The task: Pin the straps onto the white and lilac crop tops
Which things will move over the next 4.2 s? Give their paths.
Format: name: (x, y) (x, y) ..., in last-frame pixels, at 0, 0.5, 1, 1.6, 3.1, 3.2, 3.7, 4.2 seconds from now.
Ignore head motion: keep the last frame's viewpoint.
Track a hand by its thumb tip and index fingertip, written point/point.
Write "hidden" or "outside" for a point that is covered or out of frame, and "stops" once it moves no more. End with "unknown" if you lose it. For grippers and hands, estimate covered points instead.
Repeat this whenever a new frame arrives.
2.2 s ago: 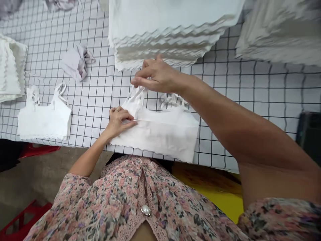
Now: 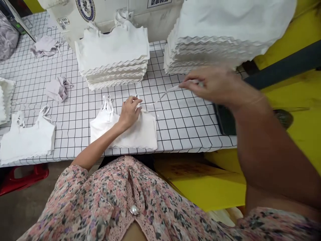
left hand: (140, 107)/(144, 106) (150, 105)/(155, 110) (143, 90)/(146, 98) (148, 114)/(146, 114) (138, 126)/(137, 127) (137, 126)/(138, 128) stops
right hand: (176, 87)/(183, 91) (147, 114)/(148, 116) (156, 113)/(157, 112) (144, 107)/(148, 107) (140, 124)/(141, 127) (140, 124)/(141, 126) (137, 127)/(139, 128) (138, 127)/(139, 128)

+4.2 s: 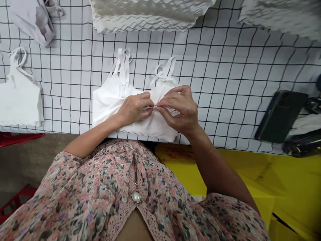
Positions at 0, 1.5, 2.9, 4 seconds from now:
white crop top with straps: (135, 115) (136, 113) (133, 94) (135, 89)
left hand: (151, 108)/(151, 110) (149, 106)/(146, 100) (97, 106)/(87, 102) (101, 89)/(98, 86)
right hand: (154, 108)/(155, 110) (164, 50)/(176, 59) (160, 108)/(178, 103) (166, 93)/(173, 88)

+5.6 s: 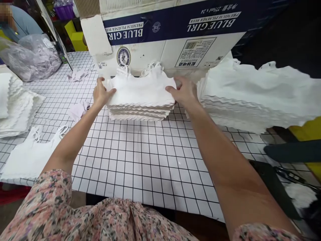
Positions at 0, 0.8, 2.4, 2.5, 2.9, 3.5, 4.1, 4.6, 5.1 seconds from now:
lilac crop top with straps: (78, 110) (78, 110) (154, 179) (150, 175) (148, 168) (154, 156) (152, 163) stops
left hand: (115, 90)/(106, 80) (96, 107)/(94, 107) (134, 163)/(133, 161) (127, 153)/(127, 153) (129, 155)/(131, 150) (135, 159)/(136, 155) (128, 166)/(127, 158) (134, 145)/(135, 145) (133, 147)/(135, 147)
right hand: (163, 87)/(169, 78) (127, 156)/(122, 144) (152, 168)/(150, 165) (155, 162)/(156, 160) (157, 168)/(159, 165) (177, 141)/(173, 139) (185, 175)/(183, 159) (170, 165)/(172, 165) (176, 160)/(175, 159)

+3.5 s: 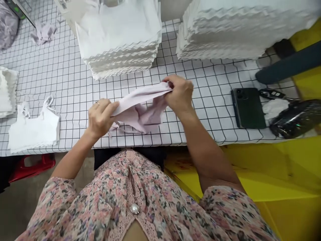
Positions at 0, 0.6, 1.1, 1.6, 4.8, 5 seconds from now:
lilac crop top with straps: (140, 107) (141, 117) (140, 117) (142, 117) outside (149, 63)
left hand: (118, 107)/(119, 105) (117, 121)/(115, 115) (122, 104)/(123, 104) (122, 106)/(123, 105) outside (93, 67)/(92, 67)
right hand: (162, 85)/(158, 86) (169, 116)/(169, 103) (157, 113)/(160, 113) (162, 106)/(161, 106) unknown

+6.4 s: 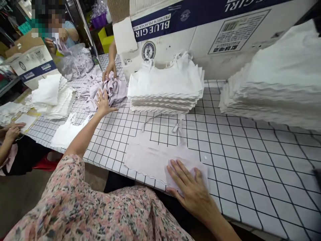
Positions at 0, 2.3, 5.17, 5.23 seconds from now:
bunch of lilac crop tops: (103, 90) (281, 153) (252, 153) (255, 152)
left hand: (120, 110)/(104, 88) (185, 124)/(191, 112) (123, 104)/(122, 95) (124, 108)/(117, 95)
right hand: (169, 182)/(167, 165) (247, 143)/(262, 133) (257, 142)/(276, 126) (245, 146)/(266, 126)

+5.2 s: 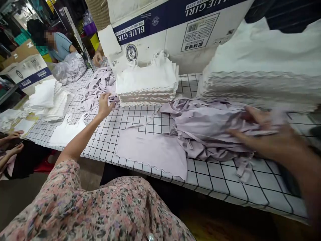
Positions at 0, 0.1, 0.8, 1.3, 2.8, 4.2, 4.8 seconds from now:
lilac crop top with straps: (151, 152) (151, 152) (151, 152) (151, 152) (154, 149) (133, 150) (132, 150)
bunch of lilac crop tops: (213, 131) (213, 129) (195, 114) (202, 126) stops
left hand: (114, 102)/(113, 94) (116, 106)/(109, 95) (111, 92)/(106, 86) (125, 112)/(129, 108) (126, 144)/(121, 140) (159, 133)/(162, 138) (159, 132)/(159, 136)
right hand: (227, 125)/(242, 110) (217, 129)/(233, 110) (209, 139)/(213, 118) (207, 137)/(209, 122) (185, 169)/(198, 166) (160, 148)/(160, 142) (146, 146)/(157, 148)

